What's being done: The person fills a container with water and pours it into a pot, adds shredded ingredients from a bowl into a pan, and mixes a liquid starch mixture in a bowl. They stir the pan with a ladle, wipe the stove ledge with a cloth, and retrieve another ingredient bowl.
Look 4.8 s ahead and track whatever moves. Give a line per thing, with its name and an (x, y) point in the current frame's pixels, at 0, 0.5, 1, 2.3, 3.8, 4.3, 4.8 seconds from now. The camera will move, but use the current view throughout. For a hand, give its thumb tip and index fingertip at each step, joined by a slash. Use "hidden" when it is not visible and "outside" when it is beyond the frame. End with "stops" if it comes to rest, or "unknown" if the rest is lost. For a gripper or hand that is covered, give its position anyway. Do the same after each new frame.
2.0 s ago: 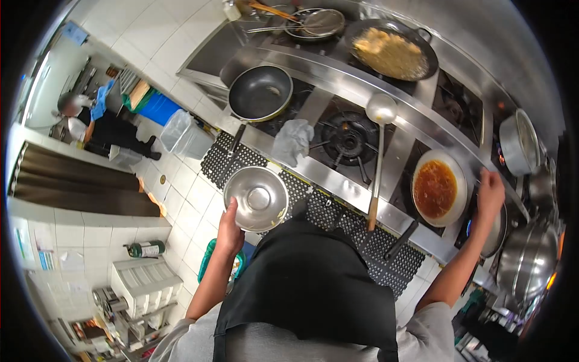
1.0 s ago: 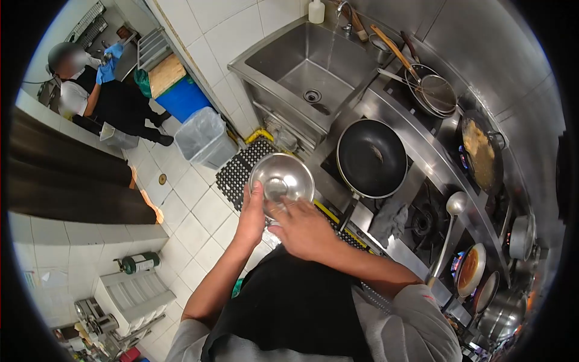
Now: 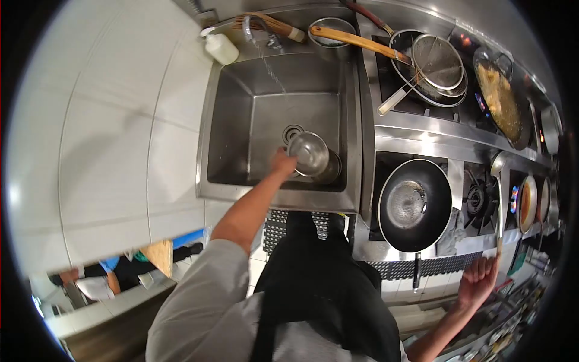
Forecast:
small steel bowl: (307, 153) (323, 168) (323, 168) (323, 168) hidden hidden hidden
nested steel mixing bowls: hidden hidden hidden hidden (436, 359) (413, 353) (448, 336)
left hand: (294, 157)/(284, 150) (308, 143)/(295, 138) (258, 45)/(259, 45) (268, 83)/(276, 66) (447, 323)/(445, 320) (442, 305)/(440, 301) (437, 323)/(436, 313)
right hand: (498, 259)/(486, 275) (442, 313)/(428, 321) (279, 105)/(287, 118) (342, 237)/(344, 244) (370, 350)/(368, 347) (388, 349)/(391, 348) (411, 337)/(411, 335)

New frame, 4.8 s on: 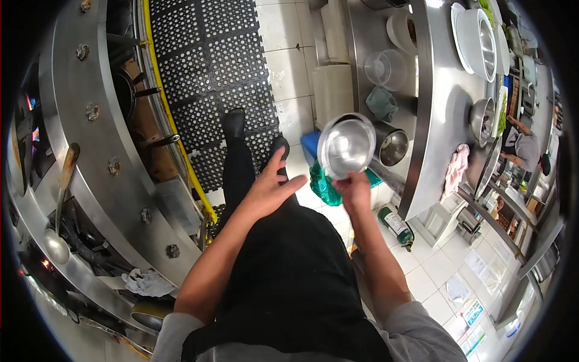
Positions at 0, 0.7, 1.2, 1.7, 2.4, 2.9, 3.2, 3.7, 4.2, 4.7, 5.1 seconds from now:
nested steel mixing bowls: (346, 147) (260, 132) (293, 118) (370, 150) (468, 262) (477, 301) (479, 315) (476, 300) (490, 304) (497, 274) hidden
shiny steel mixing bowl: (394, 148) (393, 147) (333, 129) (388, 192) (457, 276) (458, 278) (466, 299) (467, 276) (476, 271) (471, 235) (544, 131)
pink cloth: (456, 170) (456, 170) (456, 170) (456, 170) (456, 170) (455, 161) (441, 146) (469, 194) (442, 210) (455, 175) (450, 178)
left hand: (298, 177)/(282, 156) (235, 155)/(230, 139) (264, 139)/(258, 119) (283, 135)/(281, 123) (454, 230)/(438, 192) (447, 258)/(442, 232) (445, 289)/(449, 256) (455, 263)/(444, 230) (465, 251)/(460, 230) (442, 206)/(436, 194) (485, 12)/(444, 40)
right hand: (350, 170)/(345, 166) (386, 145)/(387, 147) (320, 172)/(322, 172) (361, 233)/(365, 236) (431, 276)/(436, 272) (466, 209)/(475, 198) (452, 178)/(458, 171) (479, 291)/(495, 281) (442, 321)/(460, 302) (484, 234)/(492, 228) (526, 142)/(500, 102)

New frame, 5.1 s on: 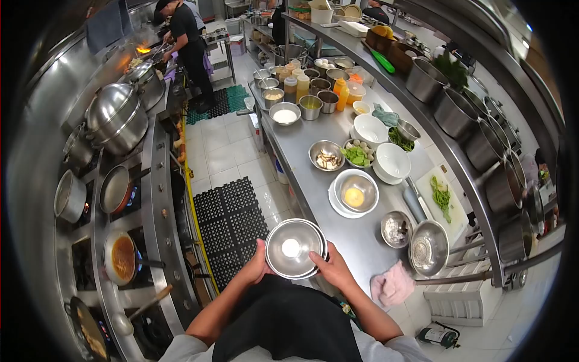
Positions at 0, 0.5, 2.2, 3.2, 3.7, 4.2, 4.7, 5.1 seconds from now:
nested steel mixing bowls: (297, 247) (312, 167) hidden hidden hidden hidden hidden hidden
shiny steel mixing bowl: (294, 250) (313, 167) hidden hidden hidden hidden hidden hidden
white plastic drawer with scoop cup: (315, 262) (315, 262) (315, 262) (315, 262) (315, 262) (315, 262) (308, 272) (300, 275)
left hand: (263, 240)/(282, 242) (234, 191)/(243, 191) (253, 220)/(256, 221) (226, 272)/(227, 274) (242, 276)/(242, 278) (293, 263)/(295, 267) (297, 264)/(305, 271) (278, 273)/(284, 280)
right hand: (311, 253)/(318, 243) (321, 180)/(322, 174) (270, 198)/(277, 203) (290, 284)/(292, 277) (283, 292)/(291, 291) (317, 289)/(328, 282) (320, 290)/(332, 276) (323, 291)/(333, 277)

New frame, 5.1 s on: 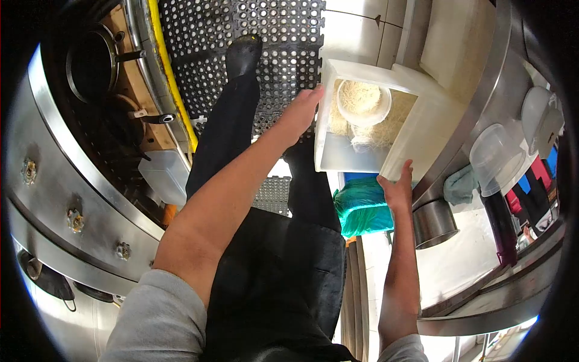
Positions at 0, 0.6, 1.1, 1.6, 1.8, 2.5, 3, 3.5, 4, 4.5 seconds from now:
white plastic drawer with scoop cup: (365, 119) (412, 121) (404, 128) stops
white plastic drawer of dried noodles: (452, 45) (452, 45) (438, 29) (410, 11) (421, 11) (454, 36) stops
left hand: (317, 86)/(322, 103) (424, 55)/(417, 71) (416, 14)/(413, 33) outside/(345, 12) (378, 3)/(365, 17) (261, 133)/(256, 120) (221, 212)/(245, 210) (233, 209)/(260, 203) (207, 198)/(242, 194) (203, 193)/(229, 185)
right hand: (379, 177)/(411, 160) (402, 142)/(432, 139) (448, 81)/(464, 90) (440, 85)/(468, 94) (438, 83)/(466, 94) (411, 95)/(451, 94) (311, 323)/(325, 291) outside/(366, 341) outside outside

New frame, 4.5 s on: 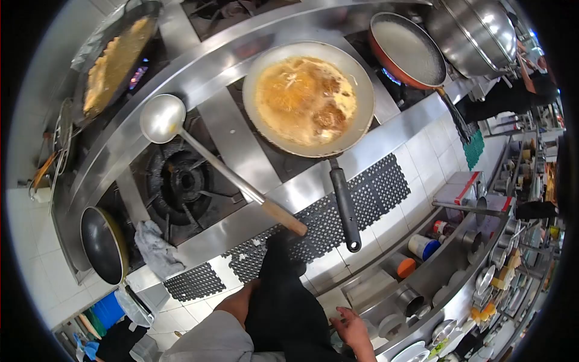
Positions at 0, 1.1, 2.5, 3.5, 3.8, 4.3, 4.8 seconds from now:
long ladle with wooden handle: (224, 169) (214, 168) (365, 204) (362, 202) (366, 229) (394, 234) (406, 196)
left hand: (271, 271)/(268, 275) (220, 299)/(223, 304) (232, 296)/(231, 287) (228, 294)/(232, 294) (230, 297)/(234, 299) (231, 296)/(231, 293) (231, 287)/(231, 279)
right hand: (332, 322)/(339, 311) (256, 234)/(252, 215) (413, 271)/(384, 258) (376, 268)/(366, 249) (406, 281)/(373, 267) (410, 306)/(394, 282) (408, 294)/(410, 263)

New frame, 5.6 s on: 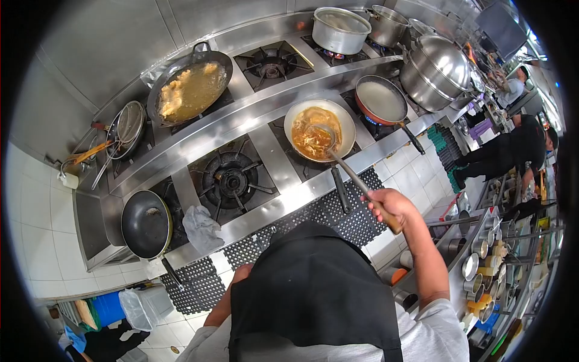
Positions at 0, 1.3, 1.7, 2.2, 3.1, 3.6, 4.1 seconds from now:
steel bowl of white starch mixture: (470, 266) (470, 266) (470, 266) (470, 266) (413, 262) (198, 300) (131, 322)
left hand: (256, 269)/(255, 268) (252, 256)/(251, 254) (274, 221)/(271, 221) (302, 247)/(298, 248) (330, 281)/(334, 272) (184, 299)/(199, 288) (129, 329)/(135, 319)
right hand: (369, 192)/(363, 202) (368, 205)/(375, 193) (402, 206)/(393, 211) (470, 274)/(459, 272) (426, 270)/(420, 260) (211, 295)/(213, 291) (133, 298)/(136, 294)

